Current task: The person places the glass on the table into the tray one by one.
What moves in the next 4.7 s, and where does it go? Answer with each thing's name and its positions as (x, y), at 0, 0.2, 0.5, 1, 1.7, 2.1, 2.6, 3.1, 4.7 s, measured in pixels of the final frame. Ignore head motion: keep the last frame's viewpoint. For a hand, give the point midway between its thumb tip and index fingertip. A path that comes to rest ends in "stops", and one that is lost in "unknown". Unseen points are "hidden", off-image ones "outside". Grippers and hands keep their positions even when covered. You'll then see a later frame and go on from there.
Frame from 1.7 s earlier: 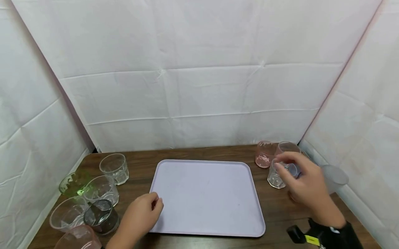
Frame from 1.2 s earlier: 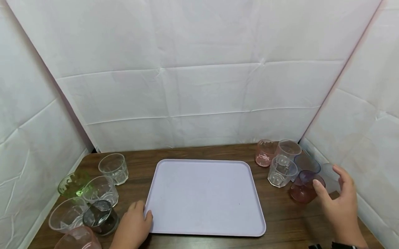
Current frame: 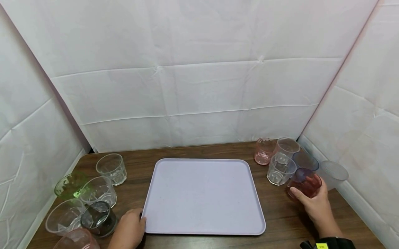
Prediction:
dark pink glass: (304, 185) (304, 185) (304, 185) (308, 173) (269, 149) (232, 146) (192, 151) (166, 159) (161, 159)
right hand: (300, 178) (300, 178) (302, 178) (304, 166) (265, 145) (230, 142) (191, 147) (167, 155) (216, 155)

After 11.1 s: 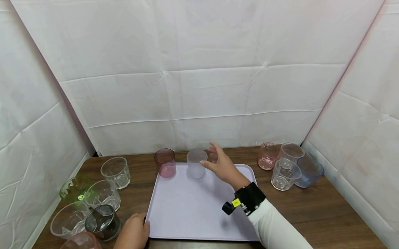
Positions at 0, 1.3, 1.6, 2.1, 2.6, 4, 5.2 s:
blue glass: (308, 172) (308, 172) (308, 172) (308, 172) (308, 171) (321, 155) (230, 161)
right hand: (207, 151) (325, 158) (337, 164) (329, 171) (310, 167) (321, 148) (231, 154)

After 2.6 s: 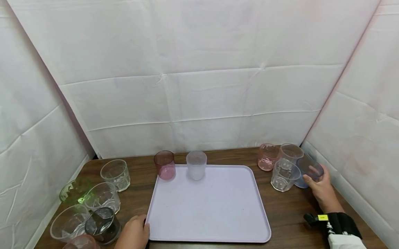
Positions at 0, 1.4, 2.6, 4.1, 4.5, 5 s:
blue glass: (307, 172) (319, 155) (230, 162) (225, 167) stops
right hand: (310, 167) (319, 148) (231, 155) (249, 155) (283, 152) (308, 164)

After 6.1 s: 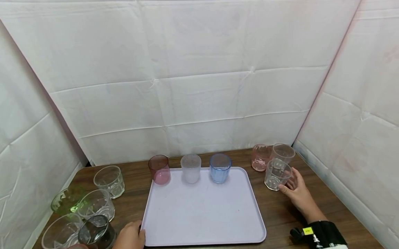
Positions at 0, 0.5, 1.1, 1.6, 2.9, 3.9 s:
clear faceted glass: (277, 175) (278, 175) (277, 175) (277, 176) (249, 165) (240, 168)
right hand: (284, 173) (280, 173) (277, 169) (278, 169) (249, 160) (239, 164)

